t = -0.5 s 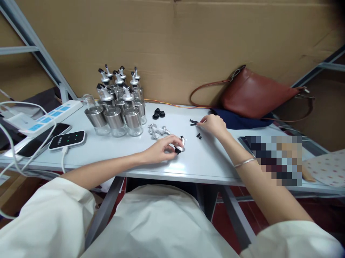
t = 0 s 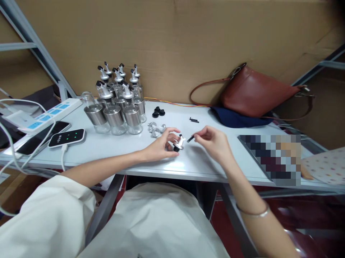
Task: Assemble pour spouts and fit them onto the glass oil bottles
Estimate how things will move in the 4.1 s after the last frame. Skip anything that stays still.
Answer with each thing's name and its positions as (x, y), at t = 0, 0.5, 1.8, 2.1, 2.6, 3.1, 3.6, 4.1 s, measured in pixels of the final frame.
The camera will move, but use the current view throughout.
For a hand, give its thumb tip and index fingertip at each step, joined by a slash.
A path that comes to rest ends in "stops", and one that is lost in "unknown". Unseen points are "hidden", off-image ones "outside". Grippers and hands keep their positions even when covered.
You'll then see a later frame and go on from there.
silver pour spout with black stopper: (178, 144) (181, 150) (181, 153) (181, 152) (182, 153) (181, 144) (181, 146) (182, 142)
black spout lever cap: (191, 138) (193, 144) (187, 144) (187, 144) (188, 144) (187, 136) (185, 138) (181, 134)
left hand: (179, 155)/(180, 134) (177, 160)/(186, 134) (179, 164)/(188, 138) (179, 163)/(189, 139) (179, 163)/(189, 139) (180, 156)/(186, 133) (180, 156)/(185, 134) (180, 143)/(182, 139)
right hand: (195, 134)/(198, 136) (195, 141)/(193, 138) (187, 145)/(188, 144) (187, 145)/(189, 144) (190, 145)/(189, 144) (186, 147)/(187, 137) (182, 151)/(185, 143) (182, 149)/(181, 138)

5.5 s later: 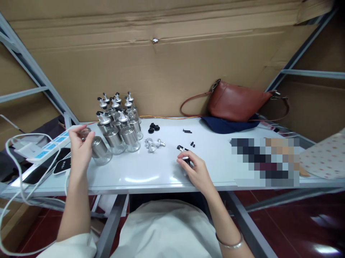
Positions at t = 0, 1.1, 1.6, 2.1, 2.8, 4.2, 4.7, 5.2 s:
silver pour spout with black stopper: (185, 158) (190, 136) (187, 140) (187, 141) (185, 143) (77, 121) (86, 121) (86, 121)
black spout lever cap: (181, 148) (195, 120) (192, 126) (192, 126) (186, 133) (69, 116) (82, 114) (82, 114)
glass oil bottle with steel sleeve: (98, 147) (182, 162) (181, 165) (181, 166) (180, 168) (95, 139) stops
left hand: (95, 132)/(88, 126) (191, 158)/(180, 134) (192, 157)/(181, 136) (192, 157)/(181, 137) (191, 157)/(178, 146) (96, 122)/(76, 120) unknown
right hand: (179, 159)/(179, 161) (177, 155)/(187, 124) (178, 153)/(180, 135) (179, 153)/(182, 135) (180, 153)/(175, 147) (179, 164)/(170, 162) (172, 171)/(170, 176) (171, 165)/(171, 176)

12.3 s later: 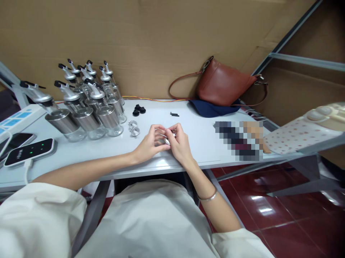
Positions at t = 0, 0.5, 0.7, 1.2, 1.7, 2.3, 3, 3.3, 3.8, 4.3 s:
small black spout tip: hidden (173, 126) (169, 128) (169, 127) (169, 127) (169, 127) (170, 129) (171, 130) (168, 127) (166, 129)
left hand: (171, 147)/(164, 132) (167, 140)/(160, 126) (166, 137)/(159, 124) (164, 137)/(159, 123) (163, 135)/(158, 123) (164, 135)/(158, 122) (163, 133)/(158, 122) (164, 134)/(159, 122) (164, 133)/(157, 120) (168, 141)/(157, 121)
right hand: (167, 130)/(168, 133) (174, 128)/(172, 125) (172, 129)/(173, 128) (173, 128)/(174, 131) (172, 129)/(172, 131) (172, 130)/(169, 127) (172, 129)/(171, 128) (172, 129)/(173, 128) (169, 132)/(168, 127) (163, 134)/(165, 128)

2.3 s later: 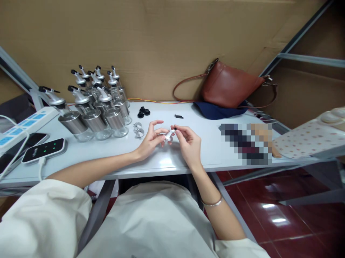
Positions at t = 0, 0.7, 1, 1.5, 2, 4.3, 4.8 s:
small black spout tip: (173, 128) (174, 131) (175, 131) (172, 129) (170, 131) (164, 128) (166, 130)
left hand: (168, 137)/(162, 124) (167, 135)/(163, 124) (168, 136)/(163, 123) (168, 134)/(161, 122) (172, 142)/(162, 123) (167, 129)/(167, 136) (169, 132)/(165, 131)
right hand: (176, 131)/(173, 128) (176, 131)/(175, 130) (176, 131)/(177, 130) (173, 133)/(172, 128) (168, 135)/(169, 129) unknown

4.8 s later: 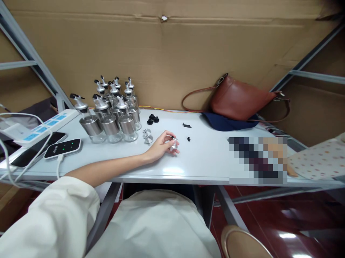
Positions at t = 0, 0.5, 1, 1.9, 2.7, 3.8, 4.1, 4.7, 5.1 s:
silver pour spout body: (174, 145) (175, 142) (180, 148) (178, 149) (188, 147) (185, 147) stops
small black spout tip: (175, 138) (175, 136) (187, 144) (185, 145) hidden hidden hidden hidden hidden
black ribbed stopper: (156, 120) (156, 120) (156, 120) hidden (172, 136) (180, 146) stops
left hand: (178, 140)/(174, 139) (178, 143)/(173, 135) (183, 157)/(183, 140) (157, 115)/(158, 117) (168, 136)/(167, 139) (171, 145)/(173, 149) (171, 146)/(173, 150) (172, 145)/(172, 148) (174, 148)/(176, 140)

